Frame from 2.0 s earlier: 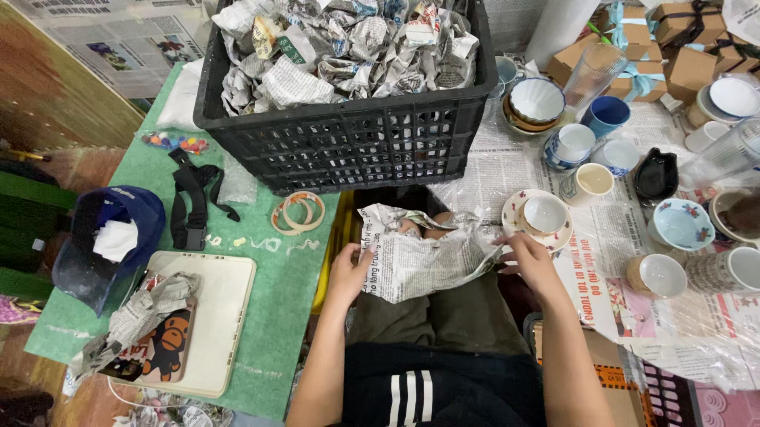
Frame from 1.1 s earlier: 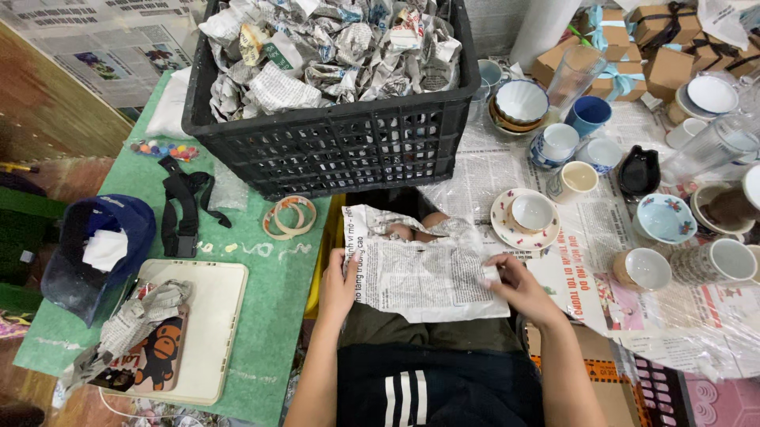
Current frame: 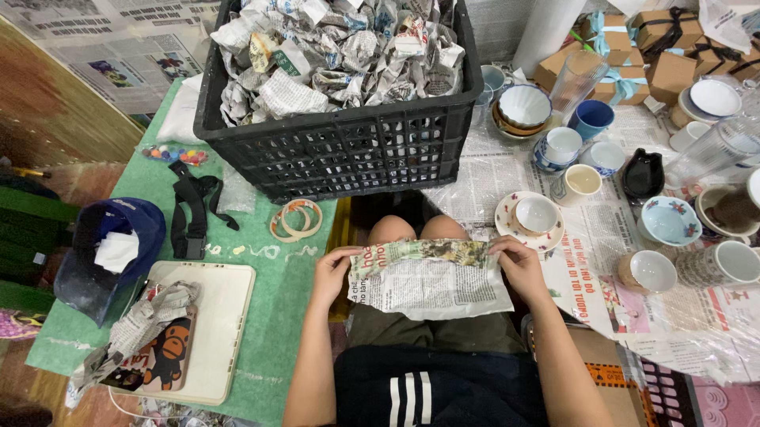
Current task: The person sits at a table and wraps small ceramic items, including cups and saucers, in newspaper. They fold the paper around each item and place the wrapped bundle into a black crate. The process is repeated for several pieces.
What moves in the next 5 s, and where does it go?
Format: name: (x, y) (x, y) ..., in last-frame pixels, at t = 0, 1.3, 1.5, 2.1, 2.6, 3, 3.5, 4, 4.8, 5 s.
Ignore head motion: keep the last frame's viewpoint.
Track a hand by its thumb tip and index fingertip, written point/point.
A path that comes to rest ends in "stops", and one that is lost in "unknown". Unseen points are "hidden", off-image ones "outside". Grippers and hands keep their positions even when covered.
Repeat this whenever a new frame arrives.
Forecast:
newspaper sheet with green photo and red headline: (427, 276) (438, 269) (440, 266) (434, 248) (441, 235) (443, 242) (442, 238) (437, 232) (426, 245) (437, 261)
tall cream patterned cup: (577, 184) (585, 189) (617, 192) (416, 260) (423, 257) (426, 251) hidden hidden hidden hidden
left hand: (351, 256)/(360, 251) (367, 259)/(366, 243) (374, 258)/(369, 239) (373, 275)/(370, 266) (404, 271)/(411, 271) (420, 262)/(427, 266) (423, 258)/(414, 249) (421, 253)/(409, 254) (392, 252)/(416, 240) (411, 252)/(427, 251)
right hand: (496, 254)/(489, 251) (570, 191)/(591, 188) (604, 208)/(622, 210) (421, 269)/(426, 235) (427, 270)/(436, 240) (443, 272)/(436, 249) (426, 289)/(440, 257) (428, 280)/(435, 244) (436, 284)/(445, 240) (450, 303)/(442, 256)

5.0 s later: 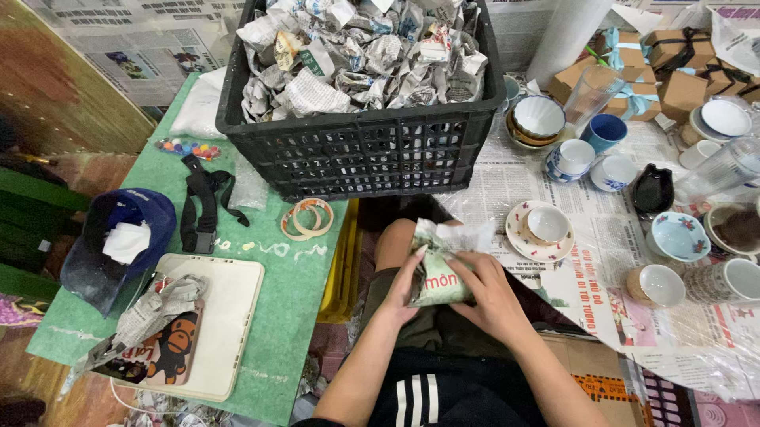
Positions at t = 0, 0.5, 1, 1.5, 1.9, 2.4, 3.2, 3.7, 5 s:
newspaper sheet with green photo and red headline: (443, 266) (450, 285) (452, 284) (455, 277) (472, 274) (477, 279) (480, 288) (475, 298) (479, 288)
left hand: (417, 256)/(432, 256) (448, 287)/(453, 266) (465, 286)/(455, 268) (412, 249)/(420, 227) (441, 261)/(465, 259) (458, 276)/(475, 275) (440, 264)/(468, 275) (440, 289)/(436, 288) (477, 288)/(471, 273)
right hand: (455, 308)/(451, 261) (457, 310)/(463, 268) (458, 308)/(461, 260) (459, 299)/(474, 257) (455, 288)/(488, 244) (459, 306)/(486, 260) (463, 310)/(495, 279) (459, 317)/(489, 288) (454, 303)/(482, 282)

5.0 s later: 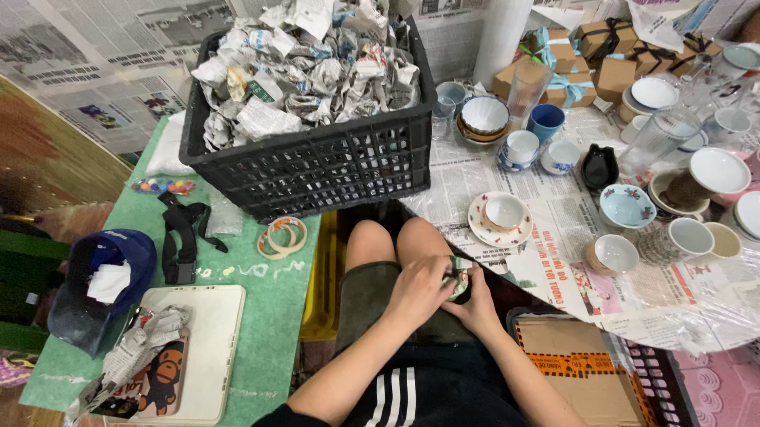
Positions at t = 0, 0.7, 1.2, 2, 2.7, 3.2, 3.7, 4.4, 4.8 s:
newspaper sheet with green photo and red headline: (460, 281) (459, 281) (456, 278) (444, 279) (453, 282) (442, 284) (445, 286) (506, 251) (598, 133)
left hand: (454, 281)/(447, 267) (443, 287)/(442, 282) (448, 283)/(450, 279) (444, 285)/(441, 278) (458, 290)/(456, 288) (443, 313)/(443, 301) (442, 274)/(435, 268) (444, 254)/(444, 240) (479, 213)/(486, 217)
right hand: (440, 300)/(463, 276) (433, 305)/(466, 258) (437, 302)/(458, 258) (430, 301)/(448, 261) (436, 301)/(459, 265) (432, 305)/(458, 267) (428, 303)/(457, 264) (480, 265)/(522, 240) (570, 134)/(617, 117)

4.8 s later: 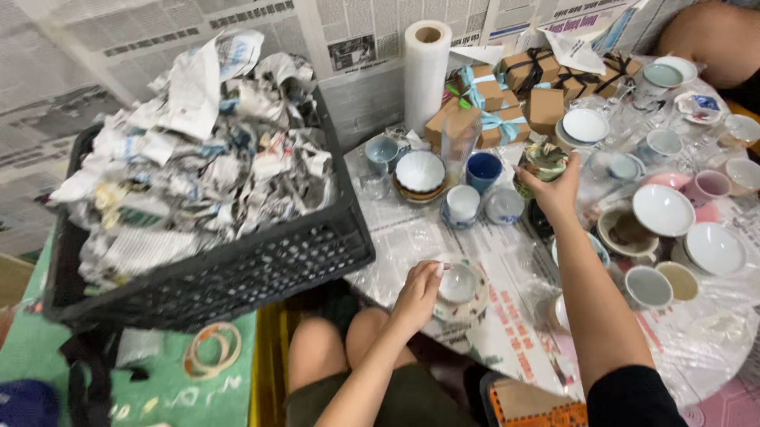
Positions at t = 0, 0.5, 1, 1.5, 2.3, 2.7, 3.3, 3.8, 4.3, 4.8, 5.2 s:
newspaper sheet with green photo and red headline: (541, 165) (523, 168) hidden hidden hidden hidden hidden hidden hidden hidden hidden
newspaper sheet with light blue panel: hidden hidden hidden hidden hidden hidden hidden (232, 169) (297, 271) (377, 308) (380, 314)
wad of crumpled newspaper: hidden hidden hidden (219, 184) (250, 180) (253, 142) (248, 124) (254, 109) hidden hidden hidden
left hand: (438, 271)/(446, 268) (427, 263)/(439, 268) (366, 255)/(363, 234) (185, 239)/(166, 227) (196, 235)/(185, 216) (209, 223)/(200, 210) (219, 198)/(221, 200) (152, 185)/(150, 185) (303, 295)/(277, 279) (359, 328)/(338, 320) (372, 332)/(346, 307)
right hand: (515, 169)/(557, 146) (503, 183)/(536, 151) (470, 181)/(470, 152) (254, 224)/(207, 199) (277, 174)/(249, 155) (268, 136)/(256, 125) (256, 127)/(249, 112) (262, 171)/(246, 135) (327, 247)/(317, 239) (398, 309)/(411, 280) (408, 313)/(411, 298)

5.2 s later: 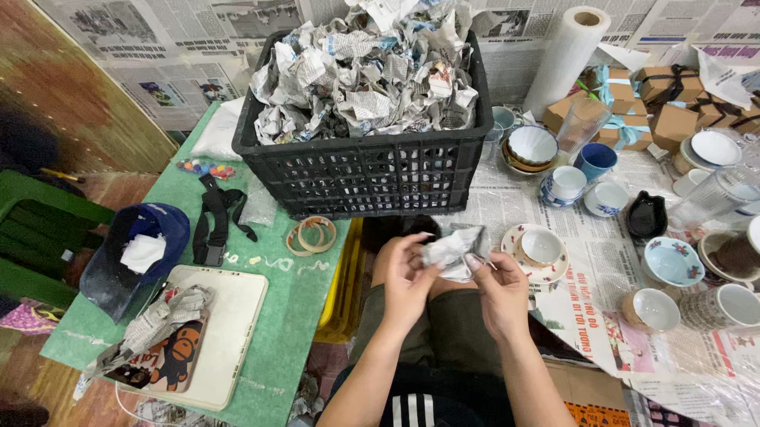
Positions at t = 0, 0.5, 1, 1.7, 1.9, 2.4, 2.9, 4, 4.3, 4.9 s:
newspaper sheet with light blue panel: (454, 253) (449, 280) (445, 277) (448, 258) (445, 265) (439, 266) (428, 298) (441, 289) (438, 290) (432, 290)
left hand: (441, 266)/(425, 237) (405, 249)/(399, 241) (406, 247)/(394, 245) (438, 271)/(442, 274) (429, 264)/(435, 266) (365, 262)/(372, 264) (373, 281)/(367, 270) (457, 310)/(440, 267) (456, 314)/(441, 270) (402, 275)/(383, 250)
right hand: (475, 264)/(482, 253) (484, 269)/(495, 263) (480, 271)/(479, 268) (449, 286)/(462, 266) (462, 281)/(464, 266) (520, 283)/(519, 274) (522, 288)/(535, 274) (528, 288)/(533, 273) (477, 297)/(471, 271) (468, 283)/(472, 259)

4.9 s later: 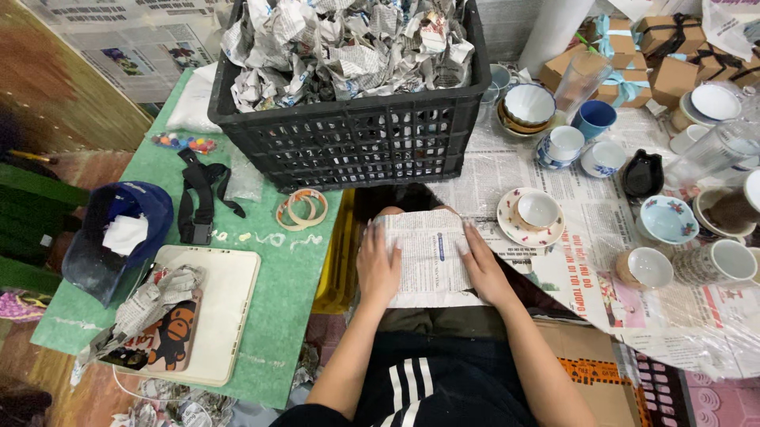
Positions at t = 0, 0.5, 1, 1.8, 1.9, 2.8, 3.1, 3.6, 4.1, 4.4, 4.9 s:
newspaper sheet with light blue panel: (427, 259) (428, 263) (422, 260) (414, 264) (419, 264) (444, 263) (448, 262) (451, 270) (451, 271) (447, 269) (451, 264)
small white teacup with brown exterior: (536, 211) (536, 211) (533, 213) (430, 253) (427, 254) hidden hidden hidden hidden hidden hidden
left hand: (398, 246)/(377, 221) (370, 244)/(362, 238) (359, 240)/(357, 241) (365, 240)/(362, 242) (371, 239)/(370, 241) (430, 283)/(426, 271) (433, 280)/(429, 272) (435, 272)/(429, 268) (431, 261)/(425, 253) (427, 260)/(426, 231) (426, 260)/(428, 234)
right hand: (464, 250)/(467, 226) (521, 237)/(558, 225) (514, 233)/(528, 226) (436, 283)/(441, 266) (437, 284)/(441, 267) (428, 237)/(432, 221) (418, 228)/(423, 214) (431, 240)/(432, 234) (436, 249)/(425, 237) (444, 254)/(435, 235) (471, 265)/(467, 257)

